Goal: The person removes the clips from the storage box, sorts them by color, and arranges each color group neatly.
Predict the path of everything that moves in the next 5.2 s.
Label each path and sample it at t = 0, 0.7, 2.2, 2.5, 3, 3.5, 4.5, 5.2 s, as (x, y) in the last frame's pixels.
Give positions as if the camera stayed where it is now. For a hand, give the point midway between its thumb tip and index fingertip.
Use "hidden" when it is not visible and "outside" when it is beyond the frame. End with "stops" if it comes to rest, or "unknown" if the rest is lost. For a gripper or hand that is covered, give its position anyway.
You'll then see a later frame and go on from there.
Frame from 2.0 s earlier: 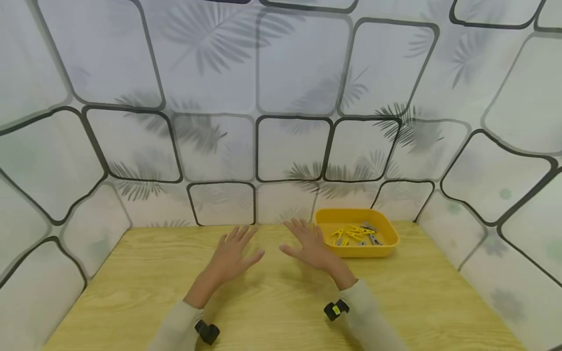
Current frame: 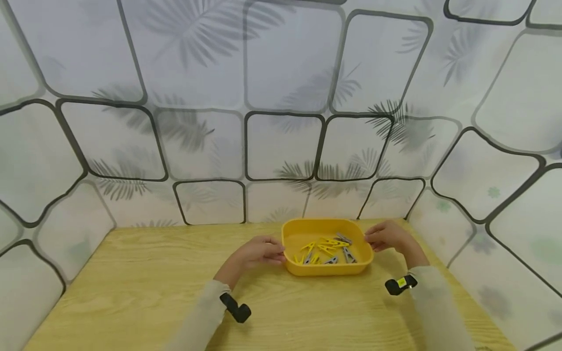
yellow plastic storage box: (327, 248) (299, 255) (283, 260) stops
yellow clothes clip: (308, 248) (308, 248) (308, 248) (308, 248) (308, 248) (269, 254) (262, 264) (243, 233)
left hand: (284, 249) (253, 256) (237, 243) (255, 245) (261, 259) (264, 259) (260, 260) (240, 235)
right hand: (364, 238) (338, 242) (325, 249) stops

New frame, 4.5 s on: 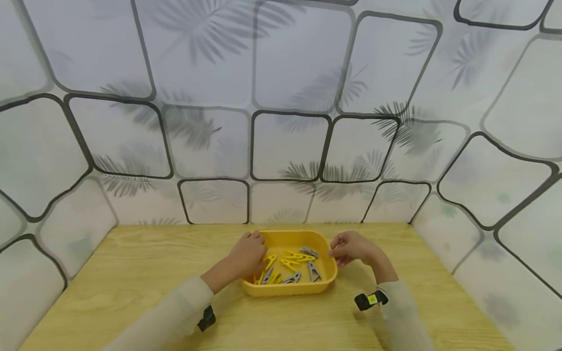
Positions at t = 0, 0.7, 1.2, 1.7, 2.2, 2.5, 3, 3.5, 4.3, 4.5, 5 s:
yellow clothes clip: (270, 260) (254, 229) (205, 223) (164, 230) (152, 239) (152, 246) stops
left hand: (263, 261) (244, 235) (197, 231) (157, 239) (146, 249) (144, 252) (144, 256) (142, 256) (190, 229) (222, 232) (269, 254)

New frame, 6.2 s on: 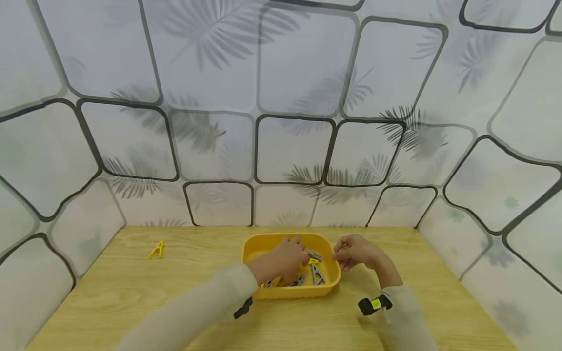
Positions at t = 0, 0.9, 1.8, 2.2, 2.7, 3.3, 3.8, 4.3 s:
yellow clothes clip: hidden hidden (294, 250) (281, 236) (249, 220) (199, 223) (176, 230) (169, 242)
left hand: (303, 271) (302, 272) (297, 252) (281, 238) (244, 223) (194, 228) (172, 236) (168, 247)

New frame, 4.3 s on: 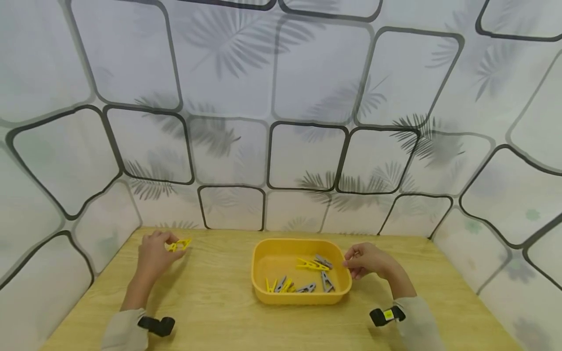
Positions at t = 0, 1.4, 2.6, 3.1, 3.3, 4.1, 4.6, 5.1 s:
left hand: (182, 248) (180, 255) (180, 258) (183, 248) (187, 243) (251, 232) (288, 245) (306, 258)

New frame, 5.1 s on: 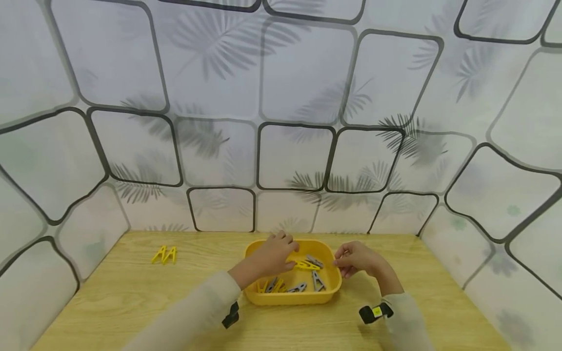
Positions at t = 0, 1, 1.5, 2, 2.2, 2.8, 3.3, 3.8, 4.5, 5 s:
yellow clothes clip: (299, 264) (302, 264) (302, 264) (302, 265) (301, 265) (300, 263) (290, 254) (274, 237) (218, 219) (197, 231)
left hand: (297, 258) (296, 265) (294, 264) (293, 265) (292, 265) (292, 263) (287, 257) (268, 243) (216, 230) (196, 240)

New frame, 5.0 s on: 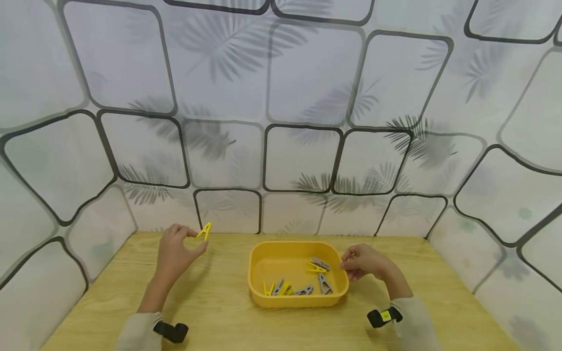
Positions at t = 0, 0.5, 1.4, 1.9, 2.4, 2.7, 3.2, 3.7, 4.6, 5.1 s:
yellow clothes clip: (204, 232) (197, 239) (191, 250) (190, 253) stops
left hand: (202, 241) (196, 247) (191, 256) (190, 259) (189, 261) (189, 261) (190, 260) (191, 256) (237, 241) (285, 235)

